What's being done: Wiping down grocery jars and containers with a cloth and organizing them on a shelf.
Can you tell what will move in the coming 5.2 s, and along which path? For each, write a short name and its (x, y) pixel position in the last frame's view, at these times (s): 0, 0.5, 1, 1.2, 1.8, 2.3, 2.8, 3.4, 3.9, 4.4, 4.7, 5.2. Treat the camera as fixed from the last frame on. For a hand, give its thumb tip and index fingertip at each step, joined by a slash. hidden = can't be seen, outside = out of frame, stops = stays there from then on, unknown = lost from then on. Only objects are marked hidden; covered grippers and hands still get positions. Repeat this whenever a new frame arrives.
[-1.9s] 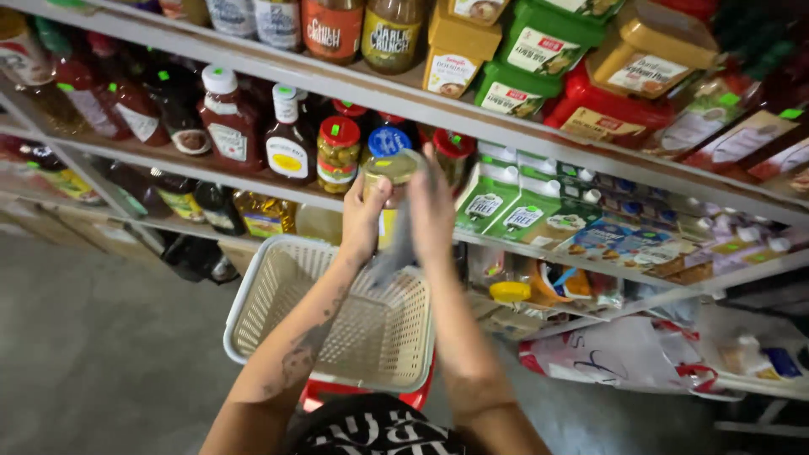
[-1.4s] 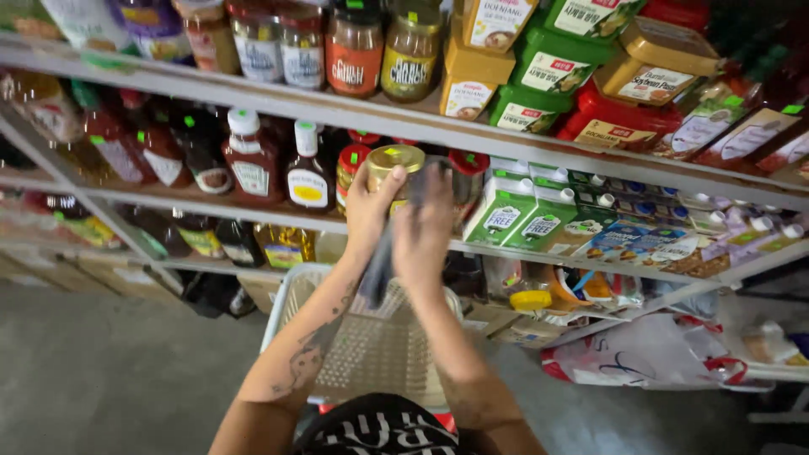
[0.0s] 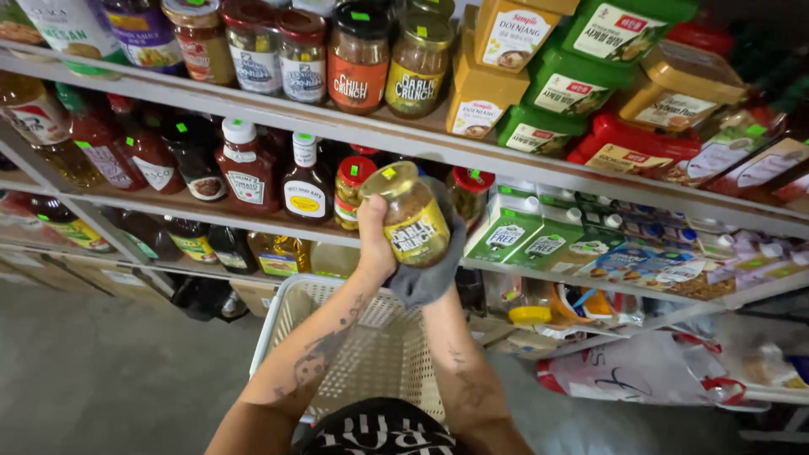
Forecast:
Garlic Crunch jar with gold lid: (408, 216) (402, 198) (379, 185) (387, 205) (388, 214) (390, 211) (388, 197) (405, 200) (388, 201) (406, 204) (439, 115) (420, 64)
gray cloth: (430, 268) (420, 235) (419, 200) (391, 268) (422, 261) (408, 268) (400, 268) (390, 288) (379, 294) (414, 281) (424, 220) (416, 154)
left hand: (373, 196)/(394, 180) (395, 173)/(395, 167) (383, 175)/(373, 173) (359, 179)/(378, 171) (379, 201)/(381, 181) (394, 205)/(382, 177) (390, 187)/(369, 165) (406, 194)/(384, 163) (357, 189)/(382, 166) (385, 209)/(404, 157) (443, 179)/(402, 96) (422, 109)/(388, 38)
right hand: (450, 212)/(418, 186) (440, 224)/(438, 215) (377, 238)/(406, 198) (422, 239)/(433, 213) (444, 206)/(416, 187) (429, 197)/(415, 201) (441, 221)/(432, 190) (436, 216)/(406, 201) (431, 230)/(416, 214) (405, 256)/(416, 196) (417, 156)/(468, 109) (397, 114)/(444, 66)

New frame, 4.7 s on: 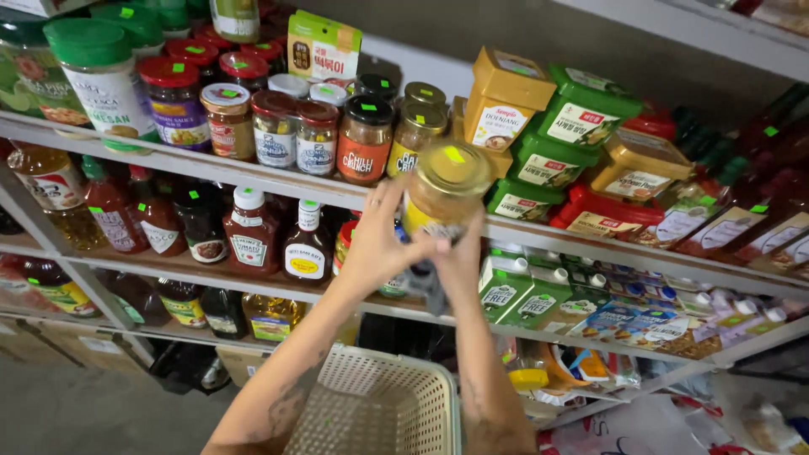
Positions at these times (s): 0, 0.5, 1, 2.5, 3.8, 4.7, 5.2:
Garlic Crunch jar with gold lid: (445, 193) (428, 149) (426, 154) (421, 159) (432, 131) stops
gray cloth: (427, 284) (421, 224) (415, 220) (420, 238) (494, 168) (420, 425) outside
tan doenjang tub: (506, 101) (506, 101) (506, 101) (506, 101) (517, 98) (397, 353) (380, 421)
left hand: (447, 248)/(413, 176) (429, 186)/(403, 129) (426, 187)/(402, 130) (404, 185)/(389, 181) (478, 113)/(461, 96) (388, 358)/(372, 353) (376, 423)/(369, 424)
right hand: (423, 226)/(468, 188) (406, 189)/(448, 152) (409, 190)/(452, 161) (420, 194)/(445, 186) (508, 136)/(522, 97) (407, 369)/(413, 344) (389, 429)/(388, 424)

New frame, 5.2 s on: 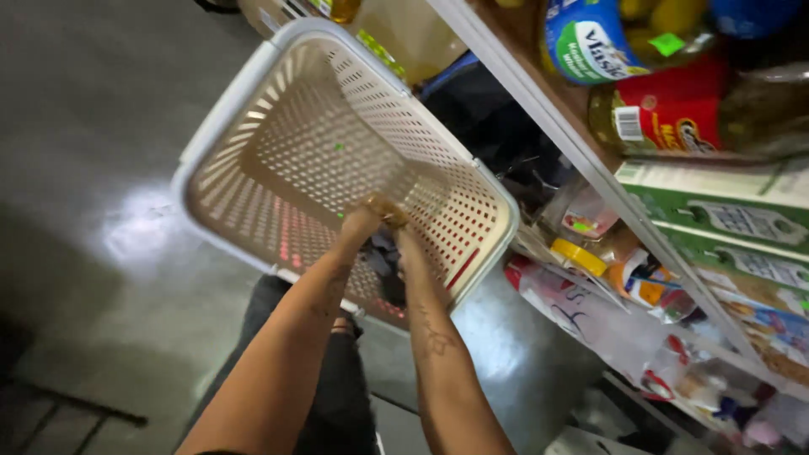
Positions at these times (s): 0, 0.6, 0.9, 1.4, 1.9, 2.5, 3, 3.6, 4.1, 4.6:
gray cloth: (384, 268) (376, 268) (454, 242) outside outside outside (399, 290) (396, 283) outside outside
tan doenjang tub: (383, 211) (373, 220) (388, 246) (481, 412) (481, 412) hidden hidden hidden hidden hidden
tan doenjang tub: hidden hidden hidden hidden hidden outside (396, 230) (385, 228) (393, 232) (393, 232)
left hand: (379, 211)/(371, 206) (372, 222)/(368, 212) (456, 195)/(467, 184) unknown
right hand: (390, 225)/(391, 218) (370, 224)/(373, 212) (489, 199)/(495, 185) unknown

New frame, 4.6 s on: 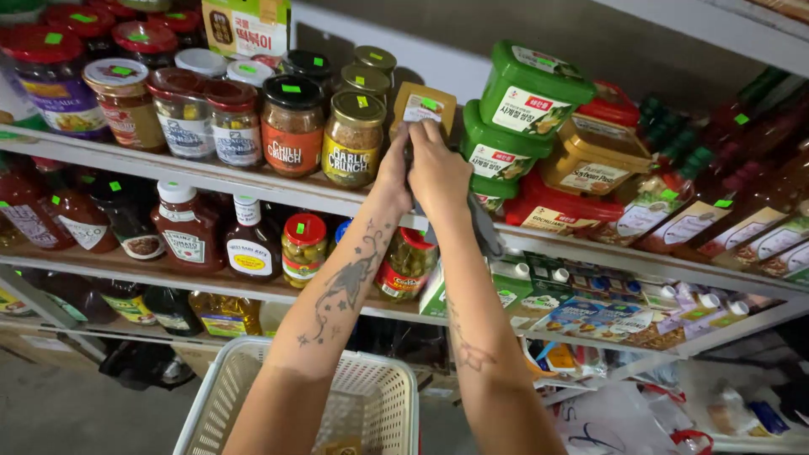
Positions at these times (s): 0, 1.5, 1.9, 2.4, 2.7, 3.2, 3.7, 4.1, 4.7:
gray cloth: (480, 227) (391, 407) outside outside outside (368, 409) (370, 419) (387, 434) (387, 434)
tan doenjang tub: (423, 114) (377, 327) (317, 401) (308, 433) (306, 425) (281, 451) stops
stack of two green tubs: (518, 120) (518, 120) (518, 120) (518, 120) (518, 120) (518, 120) (518, 120) (518, 120) (480, 70)
left hand: (401, 125)/(430, 126) (369, 346)/(344, 325) (308, 398)/(294, 402) (300, 429)/(296, 426) (306, 416)/(305, 412) (361, 373)/(355, 378) (385, 450)/(371, 420) (416, 254)/(413, 233) (481, 30)/(442, 16)
right hand: (418, 154)/(416, 126) (401, 350)/(411, 325) (338, 422)/(335, 410) (311, 452)/(320, 429) (306, 433)/(315, 428) (383, 429)/(382, 404) (377, 439)/(389, 407) (465, 275)/(470, 247) (481, 110)/(520, 92)

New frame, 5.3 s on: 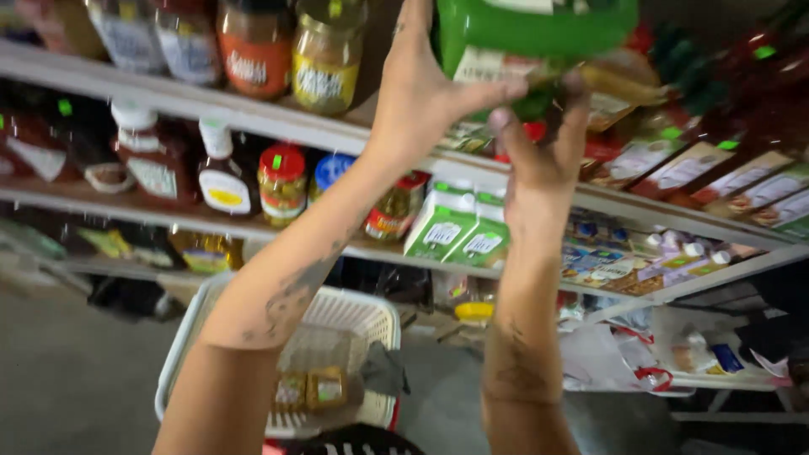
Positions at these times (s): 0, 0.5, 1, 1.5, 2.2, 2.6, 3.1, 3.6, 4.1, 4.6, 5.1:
gray cloth: (384, 370) (384, 370) (384, 370) (384, 370) (384, 370) (384, 370) (384, 370) (384, 370) (384, 370) (384, 370) (390, 394)
stack of two green tubs: (531, 51) (323, 260) (332, 329) (339, 329) (324, 353) stops
green tub: (468, 134) (468, 134) (468, 134) (468, 134) (468, 134) (468, 134) (456, 115) (369, 340) (323, 345) (331, 338) (331, 338)
left hand: (518, 89)/outside (331, 289)/(275, 242) (322, 355)/(303, 312) (318, 319)/(314, 318) (336, 346)/(334, 339) (421, 195)/(392, 162) (438, 110)/(413, 96) (375, 340)/(334, 324) (321, 346)/(304, 339) (308, 346)/(303, 322) (379, 374)/(384, 357)
right hand: (497, 118)/(553, 70) (326, 316)/(338, 262) (352, 321)/(344, 320) (355, 328)/(354, 321) (355, 324)/(354, 311) (482, 200)/(497, 173) (467, 154)/(503, 126) (443, 335)/(460, 293) (350, 359)/(346, 349) (414, 355)/(412, 334) (407, 381)/(404, 377)

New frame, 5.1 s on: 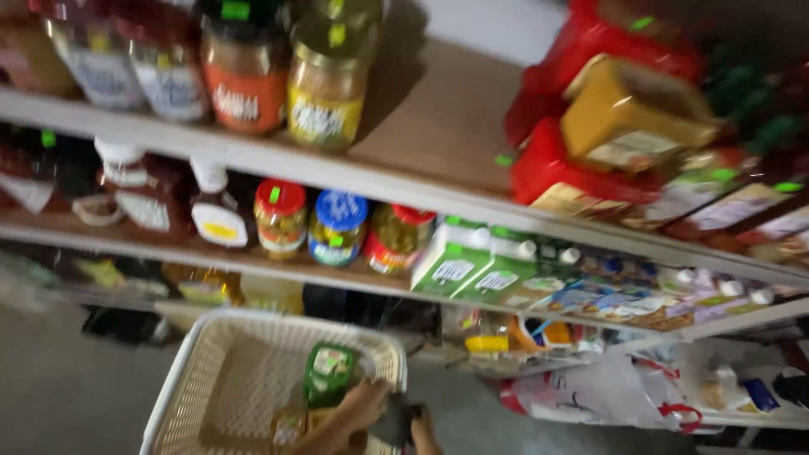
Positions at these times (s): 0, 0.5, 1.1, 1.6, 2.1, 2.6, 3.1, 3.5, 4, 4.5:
gray cloth: (394, 421) (434, 303) (444, 127) (430, 75) (435, 73) (449, 109) (459, 177) (420, 282) (379, 391) (356, 429)
tan doenjang tub: (324, 421) (324, 421) (324, 421) (324, 421) (324, 421) (324, 421) (324, 421) (324, 421) (324, 421) (353, 398)
left hand: (384, 399)/(390, 382) (396, 310)/(392, 284) (434, 166)/(425, 159) (423, 105)/(417, 103) (419, 108)/(415, 101) (424, 137)/(423, 134) (443, 146)/(444, 143) (471, 260)/(482, 250) (370, 376)/(373, 368) (341, 396)/(341, 399)
right hand: (412, 406)/(408, 402) (490, 270)/(487, 264) (441, 149)/(431, 138) (439, 115)/(436, 114) (425, 94)/(430, 103) (457, 128)/(445, 125) (466, 164)/(458, 149) (458, 251)/(450, 233) (391, 380)/(390, 368) (358, 413)/(370, 399)

